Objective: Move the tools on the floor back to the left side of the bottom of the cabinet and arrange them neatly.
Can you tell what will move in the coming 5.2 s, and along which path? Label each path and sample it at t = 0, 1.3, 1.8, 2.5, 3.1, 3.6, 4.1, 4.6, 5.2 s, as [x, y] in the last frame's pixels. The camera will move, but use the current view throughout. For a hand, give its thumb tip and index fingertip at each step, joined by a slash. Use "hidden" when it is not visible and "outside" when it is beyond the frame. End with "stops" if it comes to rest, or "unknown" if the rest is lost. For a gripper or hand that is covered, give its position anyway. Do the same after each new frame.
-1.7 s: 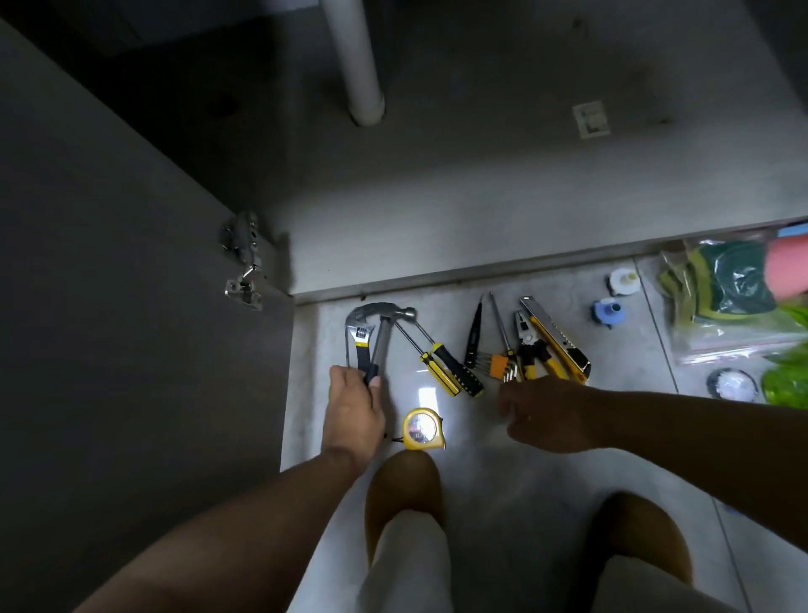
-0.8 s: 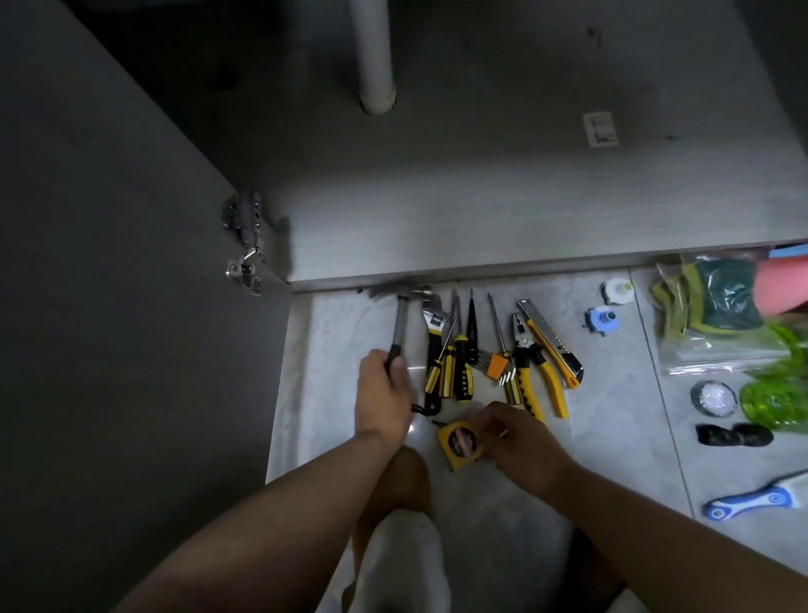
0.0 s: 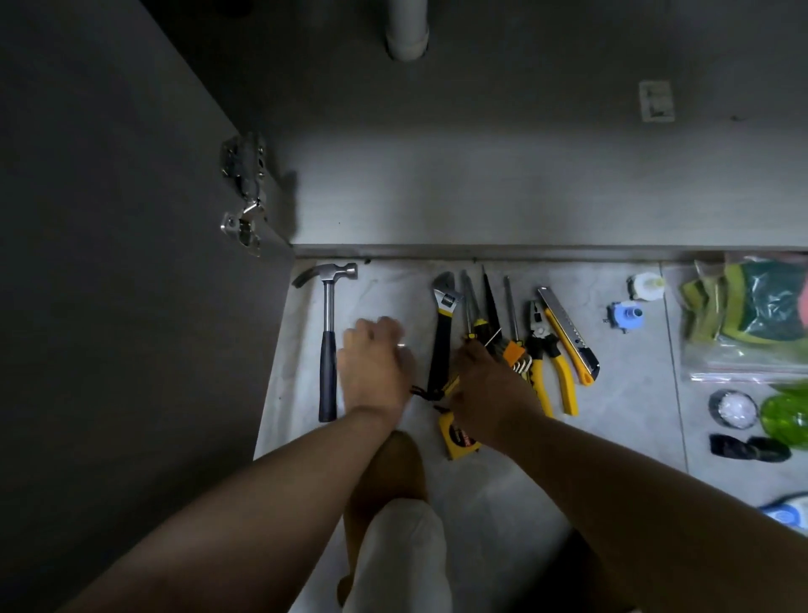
yellow-handled pliers: [547, 356] [542, 346] [499, 349] [395, 338] stops
screwdriver with thick black grip: [480, 325] [480, 325] [480, 325] [480, 325] [480, 325] [560, 362] [557, 365] [557, 365] [545, 361]
long yellow-and-black screwdriver: [468, 332] [468, 332] [468, 332] [468, 332] [468, 332] [468, 332] [509, 359] [465, 346] [500, 349]
long yellow-and-black screwdriver: [516, 336] [516, 336] [516, 336] [516, 336] [516, 336] [559, 337] [565, 340] stops
small yellow-and-black screwdriver: [459, 367] [459, 367] [459, 367] [459, 367] [459, 367] [540, 383] [567, 388] [541, 369] [541, 369]
yellow utility knife: [569, 335] [562, 323] [577, 329] [577, 329] [577, 329] [581, 330] [585, 331] [578, 315] [588, 325]
left hand: [404, 352]/[399, 333] [335, 364]/[327, 342] [356, 352]/[332, 338] [371, 346]/[359, 344] [463, 390]/[456, 357] [517, 435]/[517, 391] [491, 361]/[481, 375] [454, 369]/[438, 345] [492, 393]/[482, 353]
right hand: [454, 395]/[455, 358] [535, 382]/[564, 357] [465, 380]/[495, 361] [408, 361]/[419, 337] [472, 379]/[491, 350] [523, 385]/[538, 388] [538, 385]/[537, 376] [589, 360]/[595, 345] [529, 391]/[549, 390]

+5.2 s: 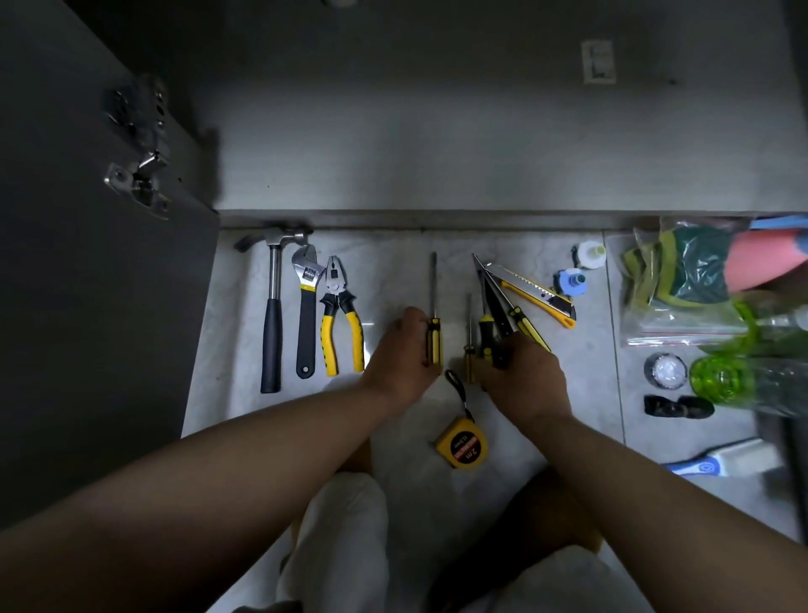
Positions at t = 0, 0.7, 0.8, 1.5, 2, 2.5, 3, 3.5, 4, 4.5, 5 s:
yellow-handled pliers: [338, 313] [338, 313] [338, 313] [337, 295] [337, 283] stops
screwdriver with thick black grip: [486, 329] [385, 309] [384, 311] [379, 303] [379, 303] [377, 297] [372, 285] stops
long yellow-and-black screwdriver: [434, 316] [433, 318] [432, 318] [401, 301] [398, 290] stops
long yellow-and-black screwdriver: [516, 311] [516, 311] [516, 311] [516, 311] [516, 311] [516, 311] [516, 311] [516, 311] [516, 311] [514, 319] [421, 293]
small yellow-and-black screwdriver: [470, 345] [470, 345] [470, 345] [470, 345] [470, 345] [461, 348] [425, 288] [425, 290] [420, 292] [442, 295] [442, 295]
left hand: [438, 364]/[429, 324] [398, 328]/[379, 316] [396, 334]/[373, 307] [374, 366]/[367, 299] [355, 339]/[357, 284] [389, 353]/[391, 305] [382, 347]/[383, 293] [387, 352]/[395, 317] [389, 348]/[396, 314] [430, 349]/[450, 317] [448, 314]/[430, 337]
right hand: [473, 361]/[494, 359] [423, 353]/[446, 332] [425, 348]/[440, 331] [403, 331]/[414, 312] [399, 328]/[409, 304] [451, 376]/[472, 352] [436, 318]/[440, 300] [428, 325]/[438, 313] [422, 317]/[435, 310] [533, 355]/[539, 339] [432, 339]/[437, 329]

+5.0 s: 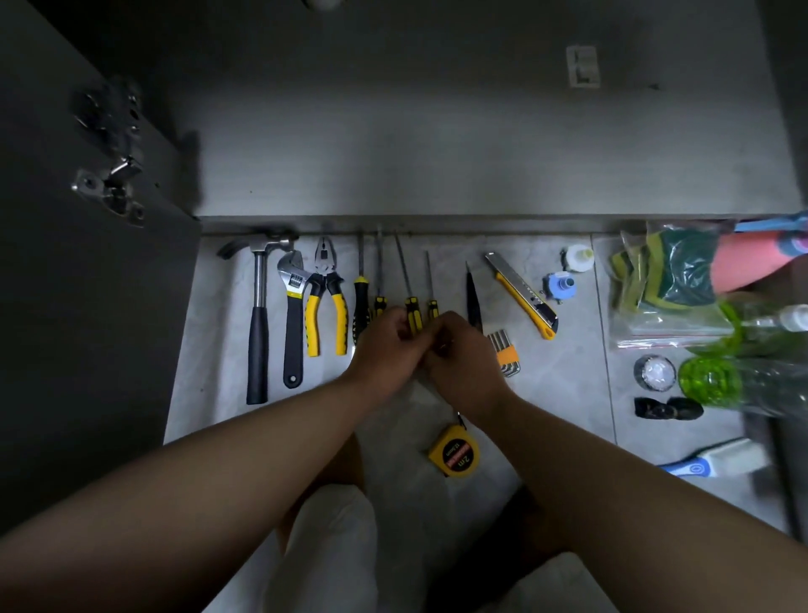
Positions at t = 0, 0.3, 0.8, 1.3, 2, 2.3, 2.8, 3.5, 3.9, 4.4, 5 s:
black tweezers: [473, 301] [473, 301] [473, 301] [473, 301] [455, 295] stops
hex key set in orange holder: [505, 355] [505, 355] [505, 355] [505, 355] [502, 352] [500, 350] [498, 348] [468, 249] stops
yellow utility knife: [524, 296] [524, 296] [524, 296] [524, 296] [524, 296] [519, 281] [522, 297] [508, 289] [500, 284] [535, 303] [535, 303]
yellow tape measure: [456, 452] [456, 452] [456, 452] [456, 452] [459, 457] [456, 458] [491, 421] [481, 403] [478, 385] [498, 361] [506, 337]
left hand: [437, 320]/[420, 344] [421, 320]/[397, 322] [407, 354]/[408, 319] [400, 341]/[413, 311] [432, 473]/[483, 425] [423, 454]/[468, 433] [493, 455]/[498, 398] [485, 429]/[483, 380] [485, 415]/[484, 363] [493, 391]/[500, 331] [446, 339]/[465, 317]
right hand: [423, 346]/[427, 335] [428, 328]/[448, 311] [439, 326]/[449, 323] [422, 328]/[435, 329] [461, 321]/[469, 309] [492, 334]/[503, 319] [493, 354]/[498, 347] [482, 253]/[481, 249] [516, 311]/[520, 284] [498, 321]/[489, 336] [502, 346]/[509, 326]

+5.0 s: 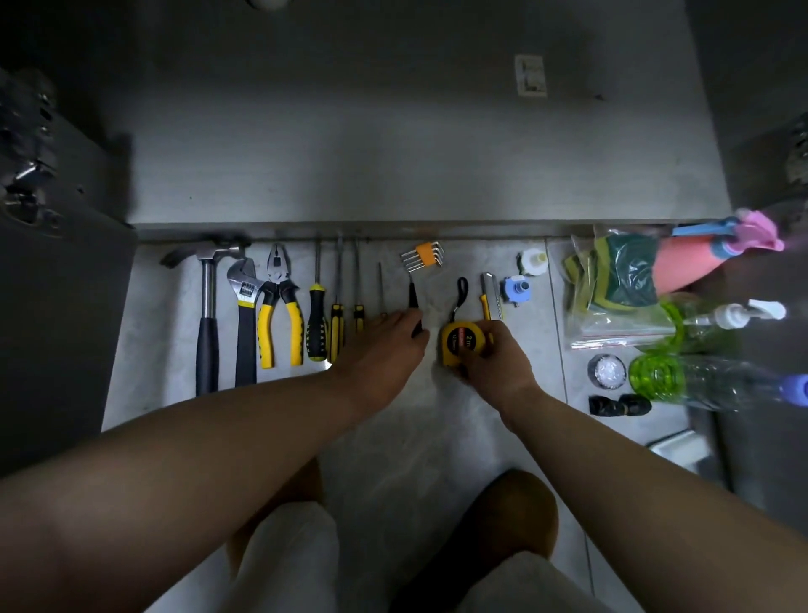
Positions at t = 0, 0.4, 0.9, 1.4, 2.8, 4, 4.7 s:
claw hammer with black handle: [207, 326] [207, 326] [207, 326] [207, 326] [199, 325] [406, 320] [700, 127]
adjustable wrench: [245, 327] [245, 327] [245, 327] [245, 327] [245, 327] [245, 324] [318, 39]
black tweezers: [414, 307] [417, 326] stops
yellow utility knife: [491, 306] [488, 317] [490, 339] stops
small blue plastic valve: [516, 289] [516, 289] [517, 290] [525, 306] [537, 307] stops
left hand: [404, 346]/[423, 322] [396, 366]/[426, 328] [378, 371]/[399, 327] [380, 369]/[404, 325] [210, 352]/[229, 368] [250, 360]/[219, 347] [348, 171]/[418, 158]
right hand: [460, 351]/[467, 331] [489, 352]/[504, 325] [505, 325]/[520, 300] [533, 327]/[522, 307] [369, 386]/[363, 367] [385, 311]/[367, 322] [586, 86]/[594, 77]

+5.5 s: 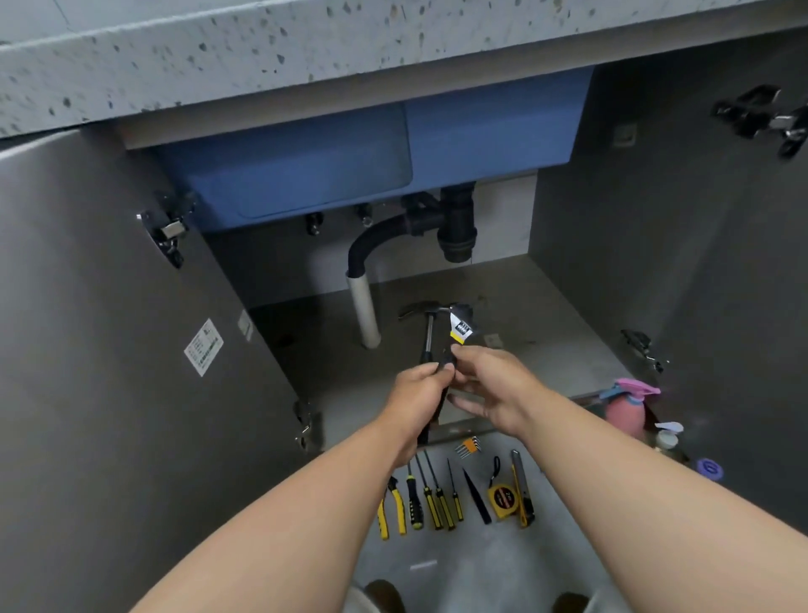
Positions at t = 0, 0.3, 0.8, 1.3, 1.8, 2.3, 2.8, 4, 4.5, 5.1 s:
claw hammer with black handle: [427, 360] [385, 363] [343, 395] [337, 391] stops
adjustable wrench: [462, 346] [468, 384] [443, 404] [440, 417] [429, 417] [418, 392] [375, 383] [353, 393] stops
left hand: [454, 365]/[467, 379] [390, 378]/[381, 364] [349, 405]/[349, 403] [342, 403]/[334, 385] [341, 408]/[338, 392] [421, 384]/[426, 387] [381, 391]/[378, 387] [353, 422]/[358, 396] [398, 495]/[373, 495] [395, 510]/[379, 517]
right hand: [451, 351]/[448, 354] [468, 370]/[461, 368] [435, 396]/[428, 392] [426, 414]/[423, 409] [424, 402]/[417, 402] [416, 382]/[417, 376] [438, 381]/[426, 379] [434, 413]/[425, 414] [430, 502]/[427, 505] [414, 512]/[415, 501]

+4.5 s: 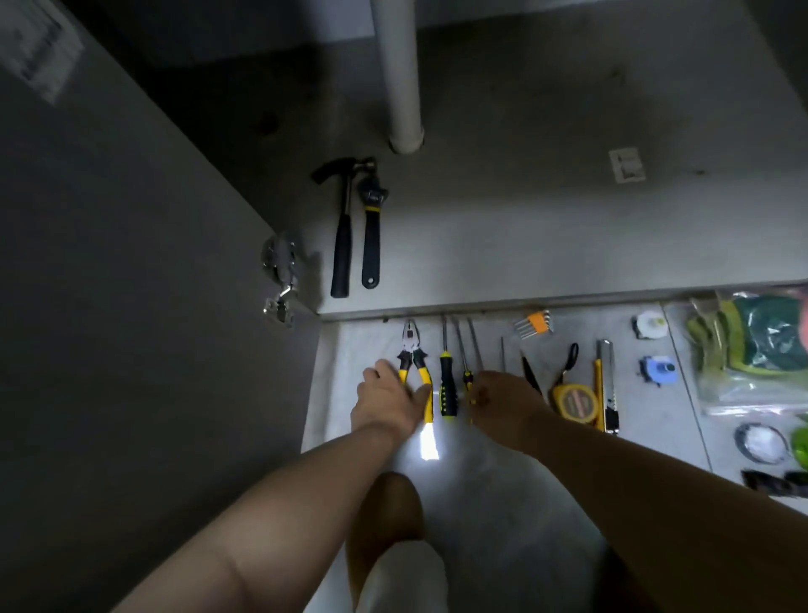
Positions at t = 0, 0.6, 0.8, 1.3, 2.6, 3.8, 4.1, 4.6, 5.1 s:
yellow-handled pliers: [413, 368] [408, 387] [411, 379] [428, 230] [402, 217] stops
screwdriver with thick black grip: [447, 367] [443, 376] [449, 395] [518, 276] [437, 216] [427, 214] stops
long yellow-and-black screwdriver: [466, 370] [466, 370] [466, 370] [466, 370] [466, 370] [461, 385] [463, 399] [466, 207] [466, 215]
long yellow-and-black screwdriver: [481, 367] [481, 367] [481, 367] [481, 367] [481, 367] [484, 378] [505, 398] [529, 278] [503, 229]
left hand: [429, 381]/[393, 372] [424, 409]/[400, 408] [427, 409]/[405, 400] [447, 243]/[410, 251] [415, 266]/[417, 227] [473, 415]/[456, 397] [465, 431]/[457, 417] [475, 238]/[467, 232] [475, 233]/[465, 211]
right hand: [477, 405]/[472, 409] [448, 403]/[451, 387] [448, 426]/[463, 430] [515, 302]/[533, 308] [429, 231]/[449, 228] [489, 401]/[495, 399] [514, 421]/[537, 438] [563, 284]/[573, 304] [510, 251]/[512, 264]

